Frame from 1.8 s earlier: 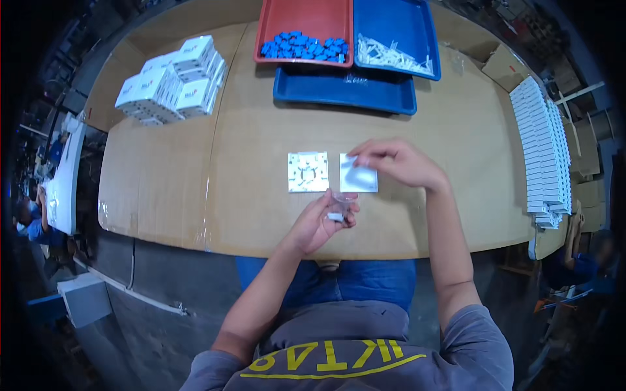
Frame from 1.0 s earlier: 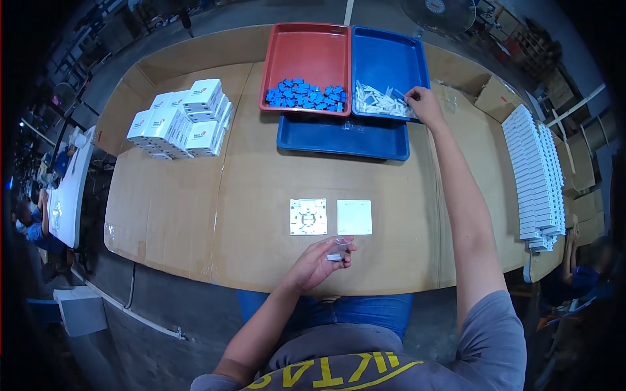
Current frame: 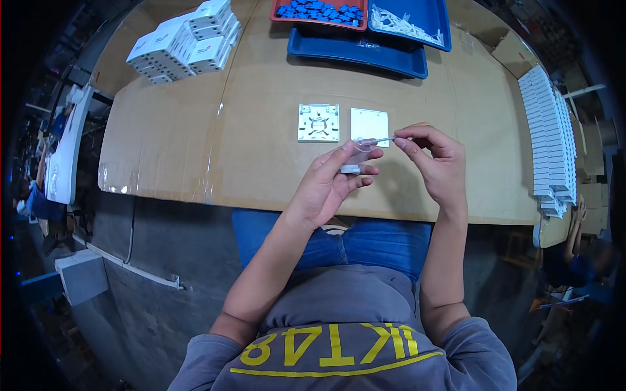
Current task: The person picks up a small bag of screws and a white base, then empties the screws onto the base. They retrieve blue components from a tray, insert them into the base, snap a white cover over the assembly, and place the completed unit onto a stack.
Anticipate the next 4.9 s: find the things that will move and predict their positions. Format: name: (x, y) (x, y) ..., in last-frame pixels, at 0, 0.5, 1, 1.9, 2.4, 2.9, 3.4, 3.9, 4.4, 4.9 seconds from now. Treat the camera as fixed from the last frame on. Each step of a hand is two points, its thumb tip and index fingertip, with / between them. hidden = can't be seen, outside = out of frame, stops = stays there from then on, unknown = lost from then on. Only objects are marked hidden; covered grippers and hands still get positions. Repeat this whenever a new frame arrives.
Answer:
small clear plastic parts bag: (356, 159) (363, 172) (368, 166) (364, 155) (357, 156) (361, 154) (360, 158) (360, 164) (361, 163) (357, 157)
thin white plastic stick: (383, 140) (371, 154) hidden hidden hidden hidden hidden hidden hidden hidden
left hand: (344, 141)/(370, 143) (357, 152)/(377, 157) (365, 159)/(378, 163) (353, 145)/(355, 139) (347, 144)/(349, 139) (352, 147)/(351, 146) (350, 148)/(351, 144) (354, 153)/(355, 149) (352, 154)/(354, 151) (339, 153)/(353, 153)
right hand: (400, 142)/(397, 135) (377, 162)/(373, 157) (382, 168)/(386, 161) (375, 151)/(375, 147) (371, 150)/(370, 143) (374, 152)/(374, 148) (369, 150)/(367, 146) (366, 156)/(365, 153) (371, 156)/(370, 156) (372, 166)/(369, 161)

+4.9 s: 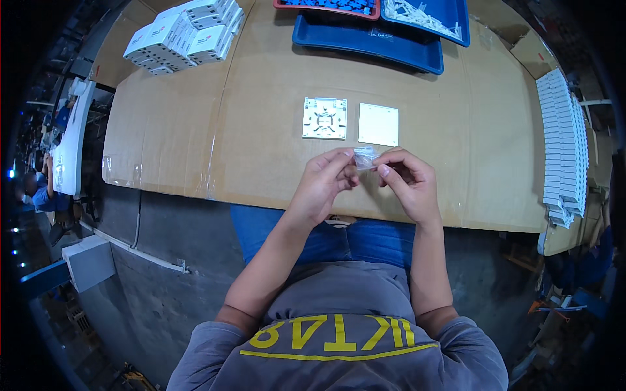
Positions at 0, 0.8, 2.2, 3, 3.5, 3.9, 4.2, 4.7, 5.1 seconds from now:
small clear plastic parts bag: (365, 158) (375, 161) (375, 158) (369, 155) (360, 154) (352, 149) (330, 119) (327, 119) (325, 120)
left hand: (346, 153)/(361, 153) (361, 157)/(363, 152) (359, 161)/(361, 146) (355, 169)/(355, 155) (351, 165)/(351, 149) (340, 160)/(340, 149) (318, 122)/(317, 114) (315, 122)/(314, 116) (313, 123)/(312, 117)
right hand: (379, 170)/(377, 165) (382, 164)/(384, 145) (387, 158)/(392, 147) (381, 160)/(383, 136) (373, 161)/(372, 143) (365, 156)/(363, 135) (343, 123)/(338, 109) (339, 122)/(338, 115) (337, 123)/(340, 121)

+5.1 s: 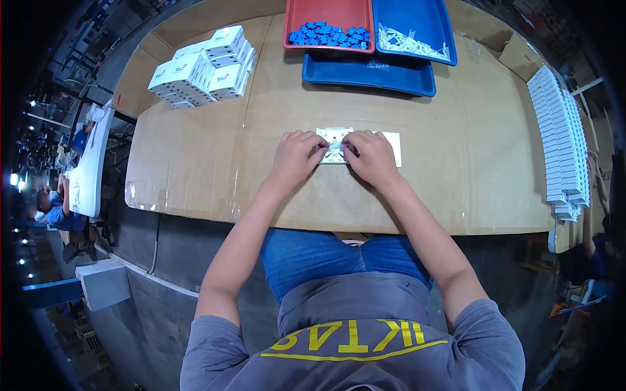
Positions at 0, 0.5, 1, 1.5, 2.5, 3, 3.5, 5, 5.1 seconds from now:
small clear plastic parts bag: (335, 148) (339, 153) (349, 155) (349, 155) (349, 155) (349, 155) hidden (341, 149) (341, 149)
small blue connector: hidden hidden hidden (353, 36) (374, 124) (339, 145) (338, 146) (359, 154) (359, 156)
left hand: (325, 151)/(324, 146) (331, 171)/(329, 159) (345, 181)/(340, 157) (347, 178)/(330, 142) (347, 175)/(327, 138) (349, 177)/(328, 137) (348, 178)/(328, 137) (324, 140)/(331, 129) (319, 139)/(335, 131)
right hand: (346, 149)/(349, 147) (354, 156)/(354, 153) (369, 91)/(370, 92) (353, 37)/(358, 30) (372, 129)/(371, 120) (344, 153)/(340, 138) (343, 155)/(340, 144) (389, 147)/(397, 128) (388, 150)/(397, 128)

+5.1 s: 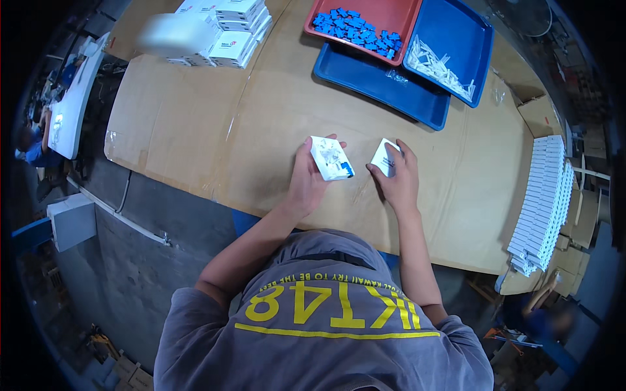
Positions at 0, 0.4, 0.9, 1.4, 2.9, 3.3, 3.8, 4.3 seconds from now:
small clear plastic parts bag: (331, 156) (335, 157) (349, 171) (356, 178) (354, 182) (355, 181) (355, 182) hidden
white square slotted base: (332, 158) (336, 159) (350, 172) (357, 179) (355, 184) (355, 184) (355, 185) (348, 185)
white square cover with logo: (385, 158) (383, 163) (424, 139) (376, 159) (360, 171) (358, 172) (357, 173) (367, 189)
small blue connector: (346, 168) (351, 171) (366, 184) (373, 192) (370, 192) (369, 192) (369, 192) hidden
left hand: (312, 143)/(330, 134) (313, 137)/(351, 140) (326, 148)/(366, 156) (335, 153)/(370, 160) (338, 159)/(365, 160) (341, 159)/(365, 161) (341, 159)/(366, 163) (330, 151)/(371, 158)
right hand: (375, 164)/(391, 146) (375, 182)/(384, 152) (449, 132)/(414, 111) (379, 152)/(361, 142) (356, 164)/(345, 158) (355, 162)/(345, 162) (353, 165)/(345, 164) (355, 212)/(360, 167)

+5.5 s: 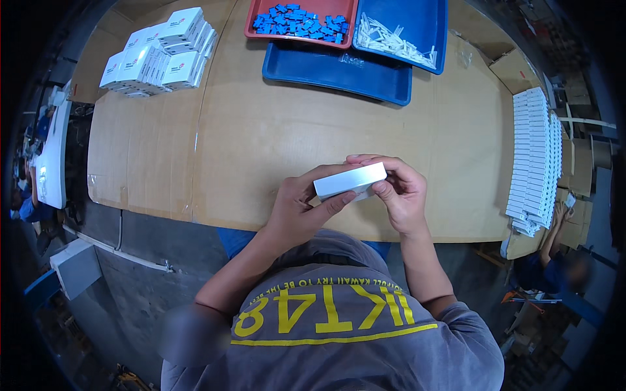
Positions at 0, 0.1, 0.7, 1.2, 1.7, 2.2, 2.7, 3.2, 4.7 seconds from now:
white square slotted base: (349, 177) (346, 173) (333, 140) (341, 156) (342, 171) (341, 171) (339, 169) (339, 171) (332, 183)
white square cover with logo: (351, 188) (348, 186) (336, 155) (340, 167) (342, 180) (341, 181) (339, 180) (339, 180) (332, 192)
left hand: (350, 198)/(351, 169) (347, 192)/(348, 165) (311, 156)/(297, 124) (331, 179)/(329, 144) (329, 189)/(332, 161) (332, 188)/(334, 161) (330, 188)/(330, 160) (330, 187)/(332, 162) (335, 198)/(337, 172)
right hand: (371, 184)/(364, 158) (366, 180)/(359, 157) (340, 166)/(353, 134) (347, 178)/(352, 149) (347, 191)/(353, 163) (345, 189)/(352, 165) (345, 188)/(350, 164) (343, 190)/(350, 164) (345, 193)/(349, 172)

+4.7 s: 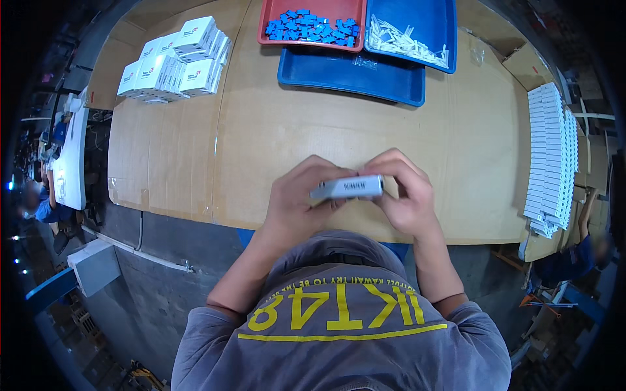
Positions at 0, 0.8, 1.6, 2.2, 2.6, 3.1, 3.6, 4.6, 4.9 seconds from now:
white square slotted base: (347, 185) (349, 165) (343, 165) (352, 166) (346, 167) (340, 172) (344, 161) (337, 163) (336, 148)
white square cover with logo: (347, 194) (349, 173) (343, 173) (353, 174) (346, 175) (340, 180) (343, 172) (327, 150) (322, 145)
left hand: (350, 199)/(351, 174) (344, 182)/(338, 164) (342, 182)/(339, 162) (344, 183)/(339, 159) (345, 183)/(340, 162) (332, 180)/(333, 163) (331, 182)/(324, 158) (319, 162)/(330, 161) (330, 167)/(327, 149)
right hand: (360, 194)/(363, 174) (356, 179)/(359, 157) (353, 180)/(357, 166) (356, 184)/(357, 162) (355, 183)/(355, 168) (356, 181)/(354, 164) (358, 184)/(361, 156) (358, 180)/(345, 160) (347, 178)/(362, 142)

